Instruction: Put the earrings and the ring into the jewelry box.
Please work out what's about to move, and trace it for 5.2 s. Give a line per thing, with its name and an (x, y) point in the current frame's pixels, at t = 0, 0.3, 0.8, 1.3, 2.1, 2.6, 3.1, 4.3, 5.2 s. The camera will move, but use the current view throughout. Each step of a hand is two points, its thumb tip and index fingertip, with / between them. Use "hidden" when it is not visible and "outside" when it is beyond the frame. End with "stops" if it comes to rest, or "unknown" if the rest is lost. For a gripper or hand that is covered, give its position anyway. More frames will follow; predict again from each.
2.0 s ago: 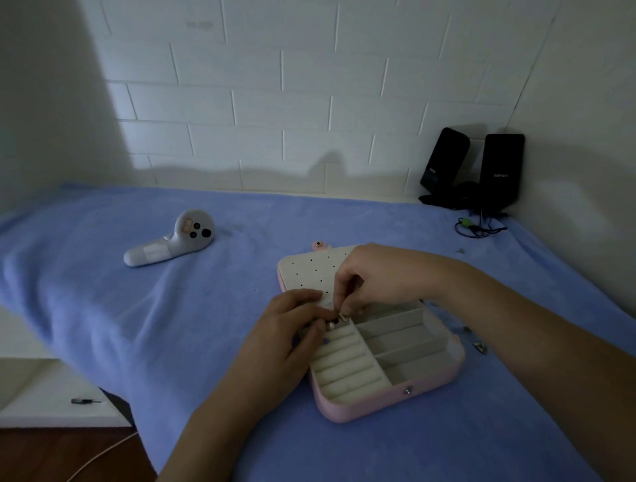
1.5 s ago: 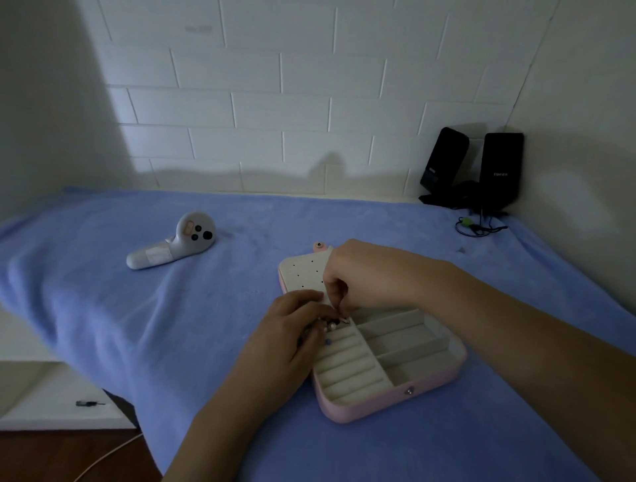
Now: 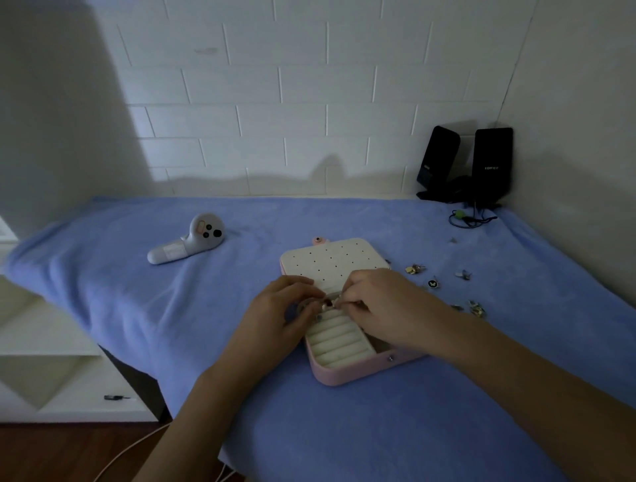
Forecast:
pink jewelry box: (349, 314) (349, 314) (349, 314) (349, 314) (371, 316) (352, 326) (348, 325) (350, 332) (350, 332)
triangle earring: (336, 301) hidden hidden hidden (328, 320) stops
left hand: (322, 302)/(326, 298) (308, 294)/(304, 287) (318, 294)/(307, 285) (321, 290)/(308, 286) (297, 268)/(307, 286) (274, 264)/(293, 283) (267, 266)/(285, 289) (278, 277)/(270, 313) (295, 302)/(297, 304)
right hand: (341, 298)/(346, 313) (338, 297)/(335, 304) (336, 295)/(324, 300) (339, 307)/(324, 308) (411, 265)/(397, 248) (392, 271)/(380, 264) (393, 278)/(385, 279) (434, 325)/(431, 317) (426, 285)/(436, 286)

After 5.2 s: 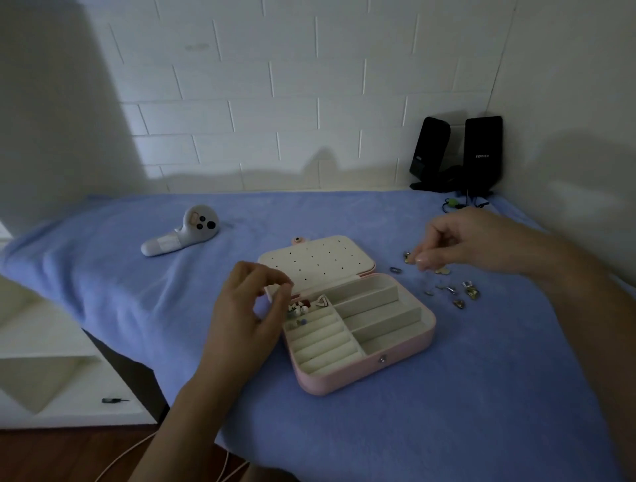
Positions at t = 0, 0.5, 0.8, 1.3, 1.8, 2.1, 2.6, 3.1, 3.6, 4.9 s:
round black and white earring: (417, 258) (344, 285) (333, 285) (308, 305) (306, 317) (307, 319) (308, 324) stops
gold triangle earring: (473, 293) (473, 293) (473, 293) (473, 293) (473, 293) (473, 293) (473, 293) (473, 293) (473, 293) (457, 273)
left hand: (286, 281)/(289, 285) (293, 310)/(303, 316) (291, 310)/(298, 316) (281, 303)/(290, 306) (266, 310)/(286, 312) (281, 319)/(300, 311) (283, 317)/(297, 319) (293, 312)/(308, 302) (312, 302)/(322, 308) (312, 302)/(323, 310)
right hand: (417, 263)/(427, 264) (346, 287)/(337, 279) (335, 285)/(311, 276) (304, 309)/(306, 304) (301, 314)/(307, 315) (303, 315)/(313, 320) (304, 327)/(311, 335) (389, 264)/(389, 267) (477, 274)/(466, 271) (459, 271)/(448, 270)

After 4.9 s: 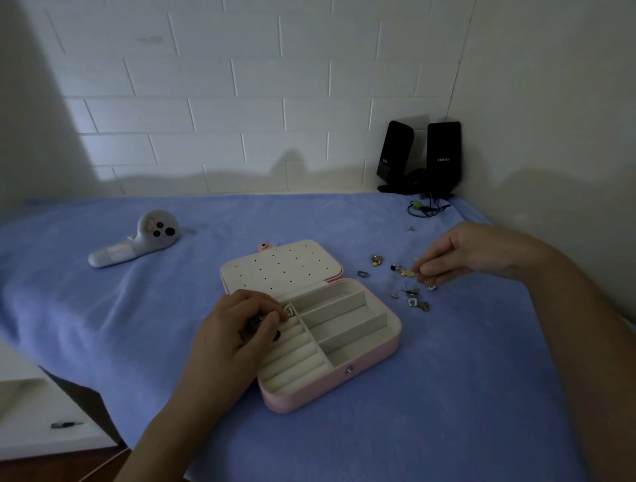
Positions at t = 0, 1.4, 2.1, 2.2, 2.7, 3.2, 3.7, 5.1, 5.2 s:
gold triangle earring: (421, 275) (417, 268) (392, 300) stops
black square gold earring: (377, 260) (377, 260) (377, 260) (377, 260) (372, 267) (359, 280) stops
right hand: (423, 274)/(413, 273) (408, 258)/(407, 280) (376, 254)/(371, 245) (378, 263)/(355, 250) (375, 257)/(366, 259) (380, 250)/(365, 263) (387, 271)/(368, 263) (380, 275)/(375, 269) (377, 276)/(374, 270)

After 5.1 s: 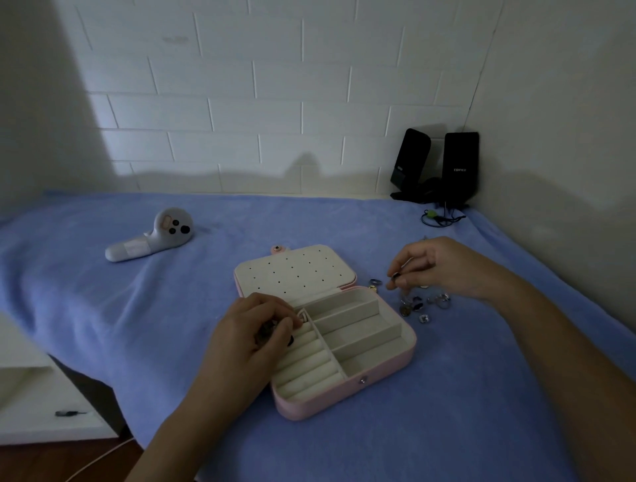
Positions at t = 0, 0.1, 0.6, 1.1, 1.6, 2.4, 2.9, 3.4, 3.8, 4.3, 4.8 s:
black stud hoop earring: (396, 277) (392, 280) (376, 261) (333, 288) (318, 289) (313, 293) (309, 275) (285, 315) (267, 346) (265, 350) (268, 358)
left hand: (290, 318)/(303, 326) (289, 318)/(304, 327) (304, 296)/(314, 295) (325, 297)/(335, 281) (320, 300)/(319, 293) (321, 305)/(313, 301) (304, 280)/(312, 293) (272, 297)/(275, 297) (261, 317)/(274, 313) stops
right hand: (395, 284)/(390, 278) (392, 286)/(389, 279) (382, 263)/(370, 259) (334, 295)/(338, 287) (326, 292)/(328, 288) (322, 297)/(310, 287) (313, 277)/(309, 263) (294, 314)/(293, 317) (272, 349)/(274, 354) (275, 349)/(283, 356) (268, 349)/(260, 354)

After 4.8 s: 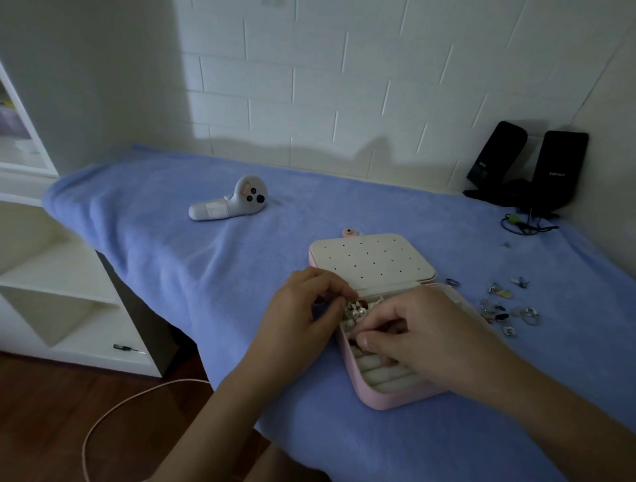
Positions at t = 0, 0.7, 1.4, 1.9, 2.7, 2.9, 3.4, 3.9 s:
left hand: (343, 300)/(359, 300) (343, 314)/(349, 311) (344, 319)/(357, 318) (353, 323)/(360, 317) (354, 324)/(362, 318) (356, 325)/(362, 317) (369, 348)/(374, 342) (384, 322)/(369, 322)
right hand: (353, 332)/(345, 335) (357, 338)/(353, 340) (359, 340)/(359, 347) (349, 346)/(353, 343) (356, 347)/(353, 342) (356, 348)/(347, 339) (382, 345)/(381, 346) (470, 277)/(447, 269)

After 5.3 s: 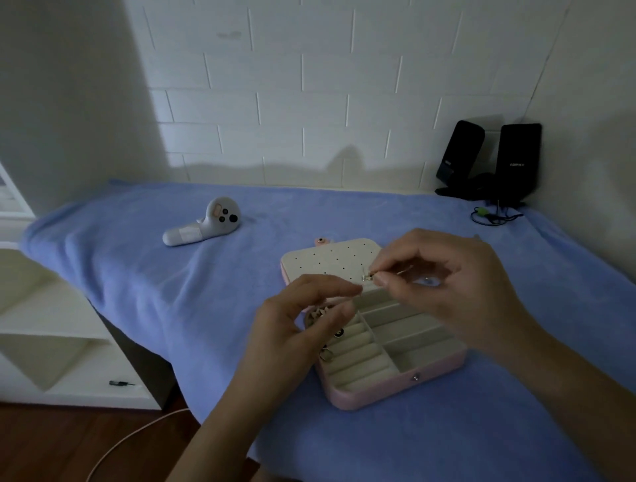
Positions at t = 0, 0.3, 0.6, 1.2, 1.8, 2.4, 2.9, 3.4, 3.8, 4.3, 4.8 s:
black square gold earring: (369, 277) (355, 287) (348, 294) (356, 317) (335, 344) (338, 348) stops
black square gold earring: (461, 281) (461, 281) (461, 281) (461, 281) (461, 281) (461, 281) (461, 281) (461, 281) (447, 254) (389, 274) (371, 291)
left hand: (354, 306)/(361, 296) (354, 299)/(358, 294) (349, 301)/(351, 301) (330, 314)/(339, 308) (327, 321)/(334, 319) (338, 342)/(338, 335) (341, 349)/(351, 343) (334, 341)/(356, 337) (331, 331)/(356, 328) (382, 296)/(380, 281) (368, 287)/(366, 298)
right hand: (374, 275)/(373, 273) (366, 286)/(364, 283) (355, 300)/(346, 289) (354, 313)/(349, 308) (328, 341)/(330, 334) (333, 340)/(340, 332) (457, 264)/(451, 262) (458, 286)/(444, 273) (448, 261)/(444, 256) (397, 270)/(388, 274) (381, 292)/(368, 283)

